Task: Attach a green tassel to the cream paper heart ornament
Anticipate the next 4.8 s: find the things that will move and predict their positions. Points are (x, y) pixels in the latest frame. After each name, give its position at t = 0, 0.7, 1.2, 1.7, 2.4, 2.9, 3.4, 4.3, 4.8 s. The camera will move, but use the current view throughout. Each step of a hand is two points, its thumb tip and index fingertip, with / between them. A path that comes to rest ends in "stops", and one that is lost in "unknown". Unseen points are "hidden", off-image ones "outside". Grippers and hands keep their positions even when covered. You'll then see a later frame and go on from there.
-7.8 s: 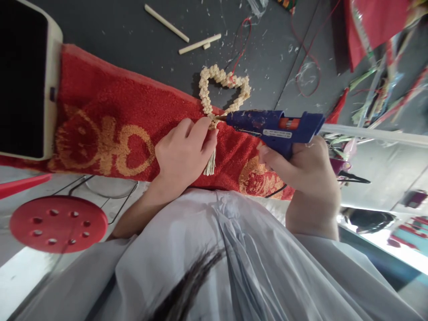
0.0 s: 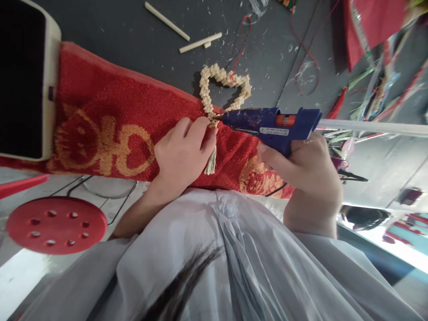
blue hot glue gun: hidden hidden hidden (360, 138) (330, 133) (374, 162) stops
cream paper heart ornament: (224, 89) (223, 90) (225, 92) (227, 97) (227, 97) (217, 92) (214, 92) (221, 84) (304, 12)
pale green tassel: (212, 157) (211, 157) (213, 155) (213, 155) (213, 155) (213, 155) (209, 151) (215, 155) (282, 149)
left hand: (210, 129)/(204, 130) (209, 129)/(202, 130) (203, 126)/(198, 113) (188, 107)/(189, 91) (191, 97)/(193, 88) (200, 71)/(201, 63) (207, 77)/(209, 63) (211, 72)/(221, 55) unknown

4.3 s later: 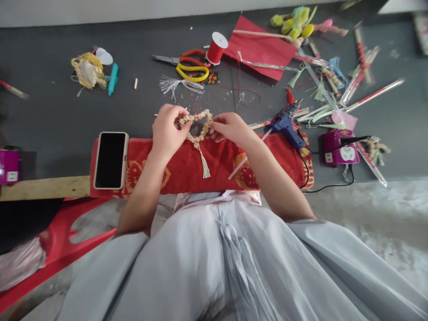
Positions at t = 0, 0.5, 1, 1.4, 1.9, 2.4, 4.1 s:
cream paper heart ornament: (196, 127) (197, 98) outside hidden outside (218, 19) outside
pale green tassel: (204, 163) (201, 139) (221, 101) hidden hidden hidden (234, 58)
left hand: (187, 124)/(187, 117) (179, 96)/(172, 84) outside unknown
right hand: (202, 123)/(209, 128) (207, 95)/(210, 106) (215, 86)/(205, 91) (225, 76)/(207, 85) (261, 40)/(248, 22) outside/(237, 40) unknown

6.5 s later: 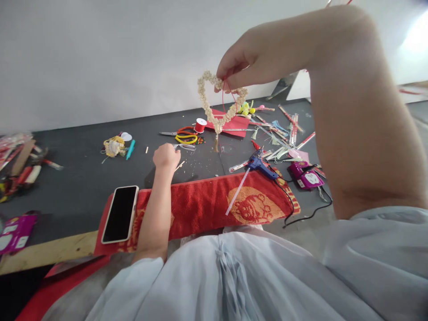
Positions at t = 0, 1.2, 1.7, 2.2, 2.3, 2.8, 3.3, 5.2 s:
cream paper heart ornament: (221, 101) (209, 136) (211, 139) (210, 141) (209, 141) (206, 145) (208, 151) (211, 163)
pale green tassel: (217, 143) (208, 164) (203, 167) stops
left hand: (177, 151)/(177, 154) (205, 140)/(199, 139) (207, 145)/(200, 143) (206, 145)/(200, 144) (204, 145)/(199, 144) (201, 149)/(198, 148) (203, 155)/(198, 151) (202, 166)/(199, 162)

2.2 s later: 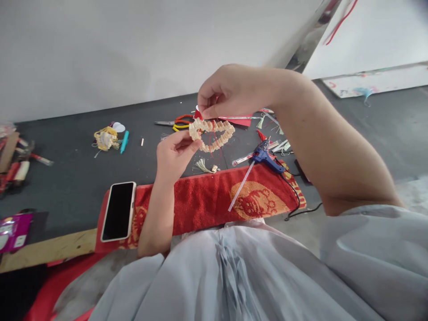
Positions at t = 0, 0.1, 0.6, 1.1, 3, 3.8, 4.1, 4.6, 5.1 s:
cream paper heart ornament: (212, 135) (211, 135) (207, 139) (210, 145) (213, 160) (217, 169) (216, 167) (214, 166) (204, 156)
left hand: (207, 140)/(200, 137) (206, 140)/(199, 137) (202, 145)/(197, 142) (204, 150)/(198, 145) (203, 164)/(199, 158) (202, 169)/(206, 164) (203, 169)/(203, 166) (203, 169)/(204, 166) (195, 160)/(192, 158)
right hand: (209, 114)/(209, 120) (209, 108)/(210, 113) (246, 93)/(246, 91) (260, 48)/(271, 53) (233, 96)/(235, 101) (221, 163)/(221, 170) (222, 158)/(224, 164) (221, 139)/(224, 141) unknown

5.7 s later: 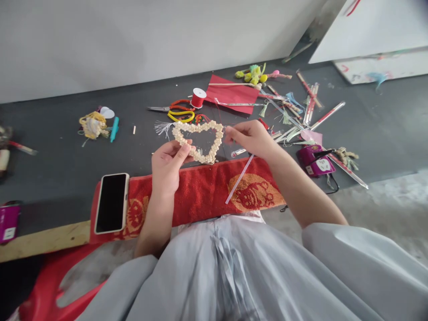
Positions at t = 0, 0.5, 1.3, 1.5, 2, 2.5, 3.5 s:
cream paper heart ornament: (199, 142) (194, 135) (204, 158) (208, 178) (203, 183) stops
left hand: (192, 143)/(189, 142) (189, 139)/(186, 139) (194, 164)/(193, 157) (193, 180)/(199, 173) (191, 186)/(197, 185) (189, 189)/(200, 182) (191, 177)/(195, 175)
right hand: (221, 135)/(224, 139) (217, 150)/(217, 146) (216, 165)/(216, 153) (218, 179)/(216, 169) (212, 179)/(211, 175) (213, 181)/(210, 178) (225, 159)/(217, 157)

